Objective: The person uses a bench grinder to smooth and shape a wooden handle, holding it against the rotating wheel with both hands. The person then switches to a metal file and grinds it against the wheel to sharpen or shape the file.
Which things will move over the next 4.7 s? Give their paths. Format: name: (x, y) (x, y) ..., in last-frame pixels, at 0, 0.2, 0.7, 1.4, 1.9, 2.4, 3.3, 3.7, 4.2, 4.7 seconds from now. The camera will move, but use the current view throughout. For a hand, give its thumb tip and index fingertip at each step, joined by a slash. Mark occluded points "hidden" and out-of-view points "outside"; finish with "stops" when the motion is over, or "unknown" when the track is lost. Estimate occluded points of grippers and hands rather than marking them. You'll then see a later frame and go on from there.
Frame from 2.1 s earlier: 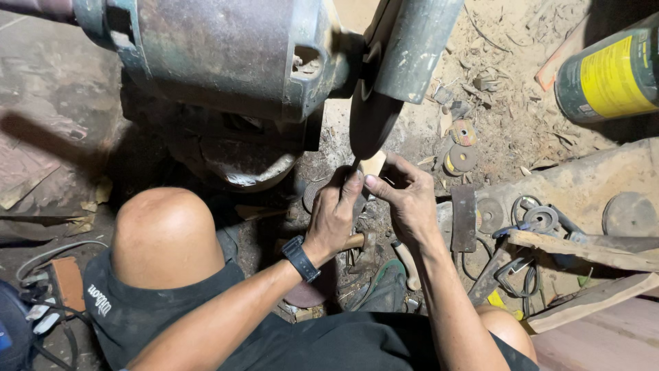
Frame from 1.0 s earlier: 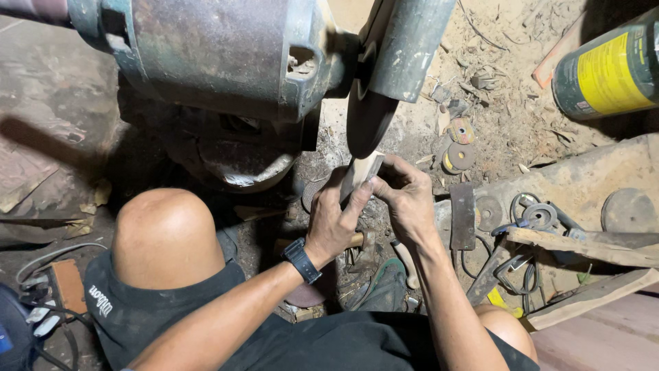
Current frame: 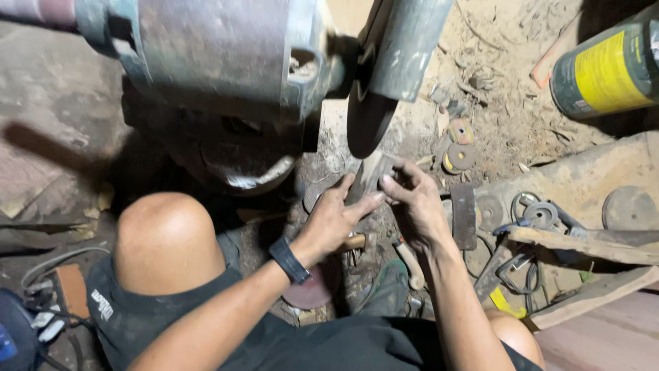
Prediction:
wooden handle block with pale tip: (366, 182) (361, 181) (356, 183) (359, 186) (357, 188) (356, 189) (355, 194) (356, 185) stops
left hand: (378, 194)/(367, 178) (372, 198)/(362, 190) (368, 198)/(361, 198) (358, 189)/(363, 210) (352, 176)/(356, 210) (348, 175)/(369, 188) (344, 175)/(368, 196) (367, 187)/(361, 216) (357, 179)/(363, 193) (350, 174)/(364, 187)
right hand: (385, 177)/(383, 161) (378, 180)/(377, 161) (371, 183)/(370, 164) (371, 180)/(373, 158) (368, 179)/(371, 158) (366, 180)/(370, 162) (369, 182)/(369, 166) (369, 180)/(372, 167) stops

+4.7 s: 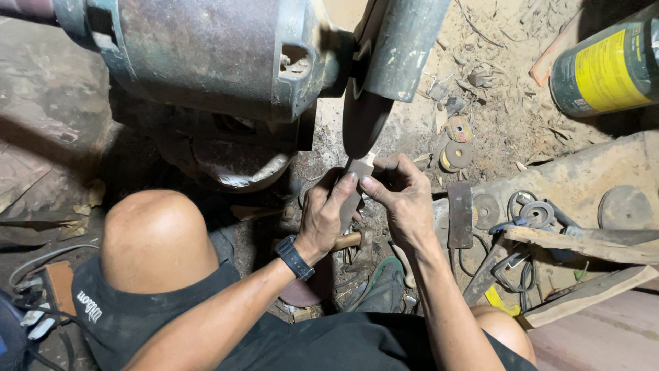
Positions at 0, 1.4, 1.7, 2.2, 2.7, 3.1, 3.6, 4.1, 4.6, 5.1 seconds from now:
wooden handle block with pale tip: (352, 190) (353, 187) (356, 183) (354, 185) (353, 186) (352, 188) (355, 186) (357, 193) (374, 200) (368, 202)
left hand: (347, 175)/(361, 188) (354, 182)/(351, 215) (359, 180)/(350, 209) (349, 175)/(352, 199) (344, 172)/(362, 189) (343, 172)/(356, 192) (348, 175)/(353, 189) (345, 173)/(371, 192) (356, 180)/(388, 199) (352, 180)/(386, 197)
right hand: (365, 181)/(373, 170) (364, 179)/(370, 152) (368, 176)/(374, 150) (362, 180)/(369, 149) (366, 180)/(368, 153) (363, 180)/(366, 154) (359, 180)/(364, 152) (378, 175)/(374, 158) (387, 175)/(377, 171) (382, 174)/(369, 176)

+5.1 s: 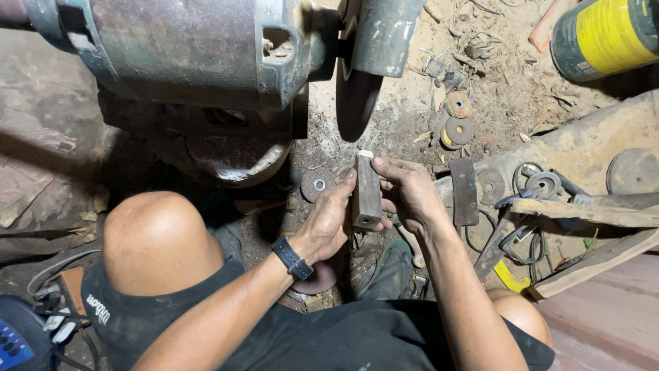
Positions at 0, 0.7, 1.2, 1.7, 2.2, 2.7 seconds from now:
wooden handle block with pale tip: (367, 191) (353, 179) stops
left hand: (348, 170)/(384, 184) (365, 192)/(355, 167) (365, 194)/(349, 187) (362, 189)/(355, 211) (358, 176)/(370, 183) (359, 185)/(355, 184)
right hand: (378, 161)/(366, 165) (368, 175)/(365, 153) (370, 173)/(363, 152) (369, 173)/(369, 151) (362, 169)/(371, 155) (369, 172)/(366, 156)

